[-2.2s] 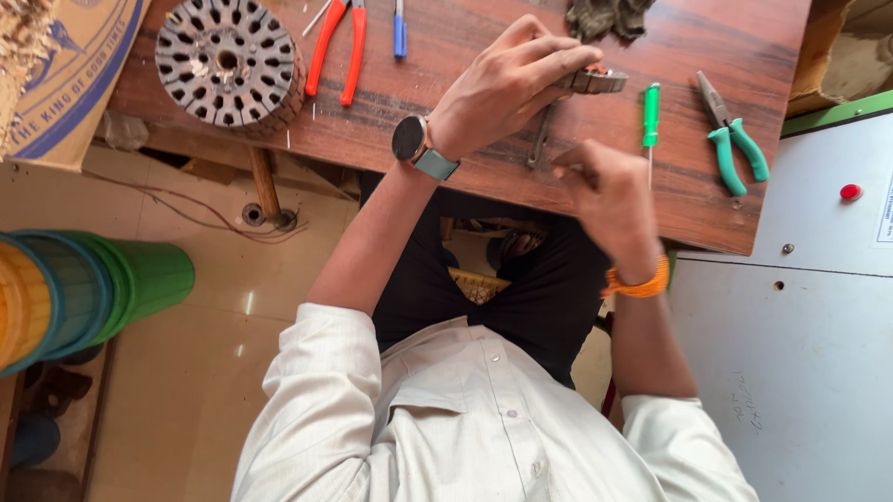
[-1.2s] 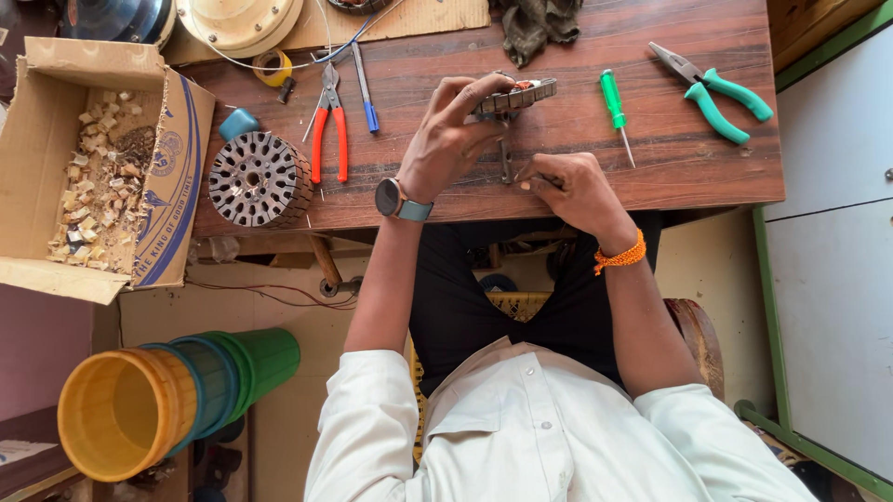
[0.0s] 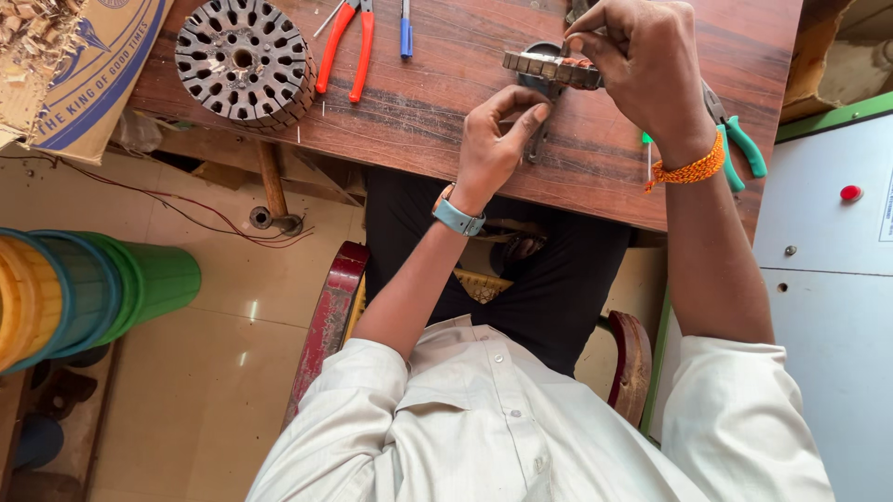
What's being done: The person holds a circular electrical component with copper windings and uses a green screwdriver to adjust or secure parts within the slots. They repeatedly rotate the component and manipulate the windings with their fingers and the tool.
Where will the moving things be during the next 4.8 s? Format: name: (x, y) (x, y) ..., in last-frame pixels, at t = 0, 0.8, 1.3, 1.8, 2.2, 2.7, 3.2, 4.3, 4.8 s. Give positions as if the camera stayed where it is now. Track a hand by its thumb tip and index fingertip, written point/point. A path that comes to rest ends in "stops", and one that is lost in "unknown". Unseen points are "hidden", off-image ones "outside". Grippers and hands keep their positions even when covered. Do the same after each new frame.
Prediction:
left hand: (546, 105)/(549, 101) (545, 91)/(544, 84) (538, 93)/(569, 18) (532, 98)/(570, 79) (517, 137)/(518, 125) (535, 130)/(547, 113) (541, 89)/(549, 77) (527, 89)/(540, 14) (563, 83)/(565, 37)
right hand: (582, 32)/(580, 32) outside (606, 82)/(608, 81) (538, 144)/(540, 139) (563, 157)/(564, 151) (558, 165)/(556, 157) (561, 49)/(564, 45) unknown

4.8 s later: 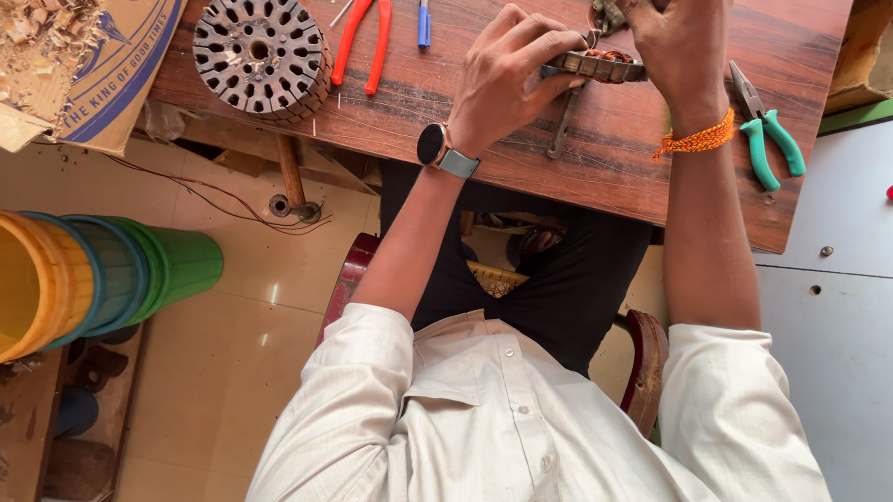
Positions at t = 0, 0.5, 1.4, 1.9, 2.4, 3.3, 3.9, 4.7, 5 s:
circular stator with copper windings and shaft: (593, 67) (584, 68) (572, 75) (574, 74) (570, 77) (556, 75) (573, 76) (563, 69) (570, 67)
left hand: (588, 77)/(591, 30) (565, 77)/(584, 34) (559, 96)/(572, 48) (567, 96)/(572, 46) (563, 95)/(581, 47) (556, 106)/(570, 61) (534, 108)/(560, 78) (557, 100)/(561, 84) (559, 96)/(560, 78)
right hand: outside/(637, 2) outside unknown

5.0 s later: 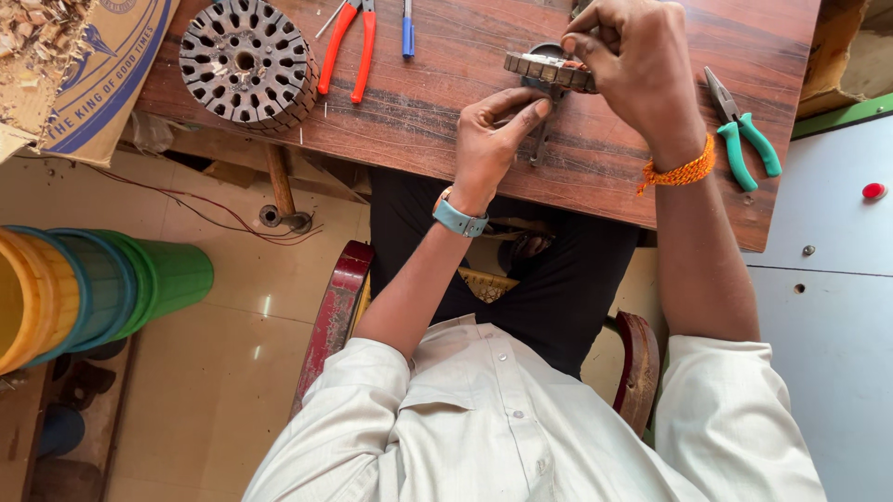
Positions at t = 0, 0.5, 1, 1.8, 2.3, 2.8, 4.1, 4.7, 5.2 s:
left hand: (547, 101)/(548, 84) (565, 99)/(561, 67) (564, 99)/(594, 26) (544, 139)/(558, 124) (543, 106)/(545, 96) (562, 86)/(559, 79) (543, 151)/(555, 133) (539, 102)/(548, 91) (547, 93)/(553, 84)
right hand: (580, 39)/(575, 36) (650, 19)/(647, 21) (593, 96)/(599, 92) (574, 159)/(577, 152) (578, 46)/(574, 43) unknown

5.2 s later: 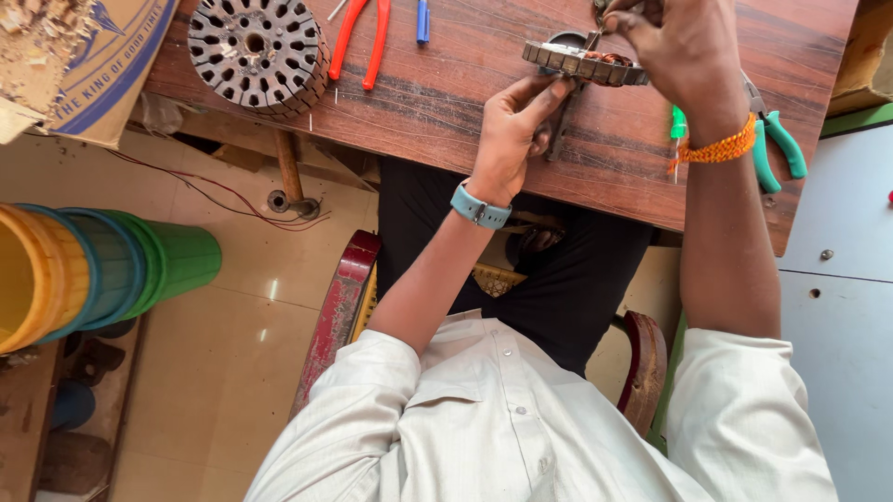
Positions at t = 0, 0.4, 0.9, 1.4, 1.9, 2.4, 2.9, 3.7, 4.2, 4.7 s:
left hand: (566, 85)/(573, 75) (581, 92)/(578, 53) (579, 90)/(627, 13) (564, 126)/(574, 112) (565, 102)/(568, 99) (579, 84)/(578, 78) (589, 90)/(623, 19) (592, 89)/(636, 29) (566, 129)/(577, 111) (565, 92)/(571, 85)
right hand: (621, 11)/(622, 12) (674, 1)/outside (599, 112)/(602, 110) (590, 154)/(594, 149) (598, 42)/(601, 39) (651, 1)/(659, 6) (645, 65)/(652, 62) (594, 113)/(589, 116) (600, 145)/(603, 143) (600, 30)/(597, 25)

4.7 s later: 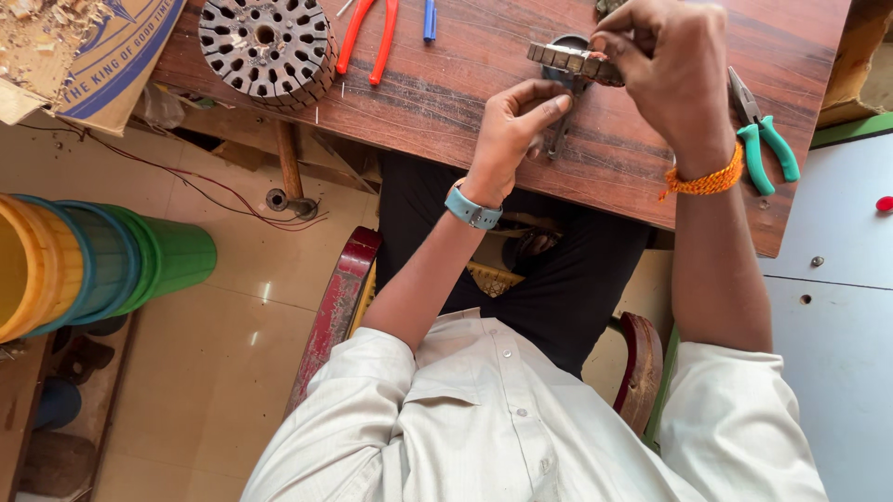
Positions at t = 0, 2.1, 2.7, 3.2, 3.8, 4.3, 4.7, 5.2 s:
circular stator with copper windings and shaft: (580, 61) (603, 72) (606, 73) (592, 67) (578, 64) (597, 66) (608, 73) (598, 74)
left hand: (570, 91)/(576, 85) (604, 82)/(634, 11) (598, 86)/(625, 40) (571, 148)/(588, 134) (566, 97)/(579, 93) (594, 89)/(595, 86) (605, 85)/(628, 18) (584, 86)/(622, 24)
right hand: (606, 31)/(603, 26) outside/(724, 4) (607, 119)/(612, 118) (580, 172)/(588, 167) (611, 41)/(606, 36) unknown

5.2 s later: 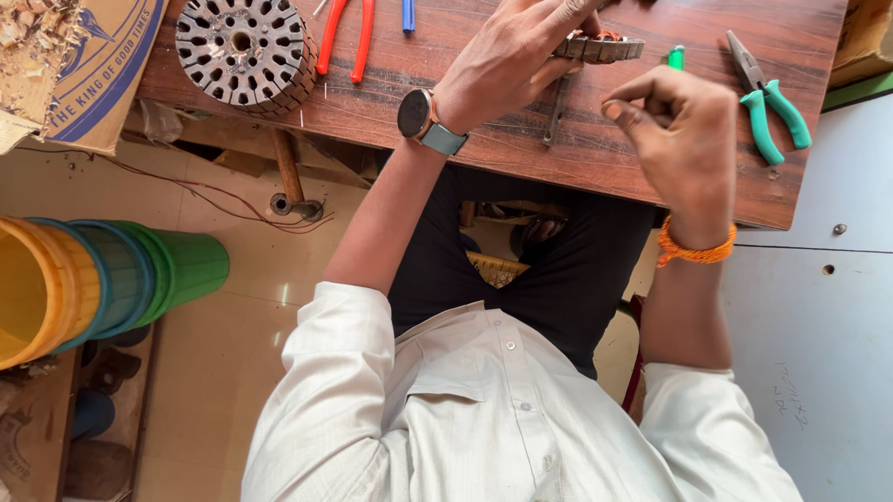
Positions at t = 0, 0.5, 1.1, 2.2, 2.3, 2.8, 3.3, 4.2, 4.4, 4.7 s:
green screwdriver: (675, 60) (675, 60) (675, 60) (675, 60) (675, 60) (657, 70) (558, 71) (563, 66) (542, 76) outside
left hand: (574, 63)/outside (585, 70)/(615, 3) (578, 85)/outside (569, 85)/(579, 13) (567, 87)/(581, 28) (566, 77)/(580, 25) (567, 67)/(578, 23) (565, 67)/(575, 28) (559, 66)/(570, 25) (564, 80)/(572, 3)
right hand: (610, 103)/(612, 101) (560, 148)/(560, 145) (538, 152)/(544, 145) (656, 112)/(676, 105) (641, 109)/(678, 83) (672, 90)/(691, 61) (600, 94)/(633, 79) (578, 86)/(588, 64) (560, 91)/(573, 66) (665, 45)/(699, 19)

